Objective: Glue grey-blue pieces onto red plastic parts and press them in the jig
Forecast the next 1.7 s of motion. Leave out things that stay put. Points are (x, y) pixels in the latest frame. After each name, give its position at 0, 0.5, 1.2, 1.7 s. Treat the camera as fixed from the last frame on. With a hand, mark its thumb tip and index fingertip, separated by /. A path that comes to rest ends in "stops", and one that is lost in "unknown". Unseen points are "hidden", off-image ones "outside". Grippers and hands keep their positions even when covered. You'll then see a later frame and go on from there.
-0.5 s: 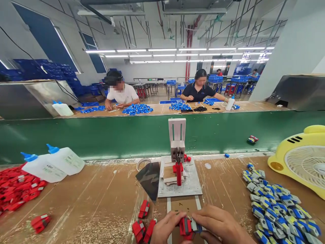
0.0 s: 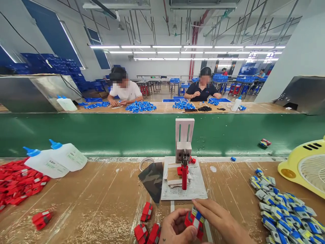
red plastic part: (193, 224) (190, 215) (183, 171) (183, 170)
red press lever handle: (184, 178) (184, 178) (191, 177) (191, 187)
left hand: (194, 229)/(194, 214) (186, 227)/(188, 205) (180, 178)/(183, 171) (181, 176)/(183, 171)
right hand: (195, 240)/(188, 205) (194, 212)/(185, 198) (191, 174)/(199, 190) (185, 191)/(189, 195)

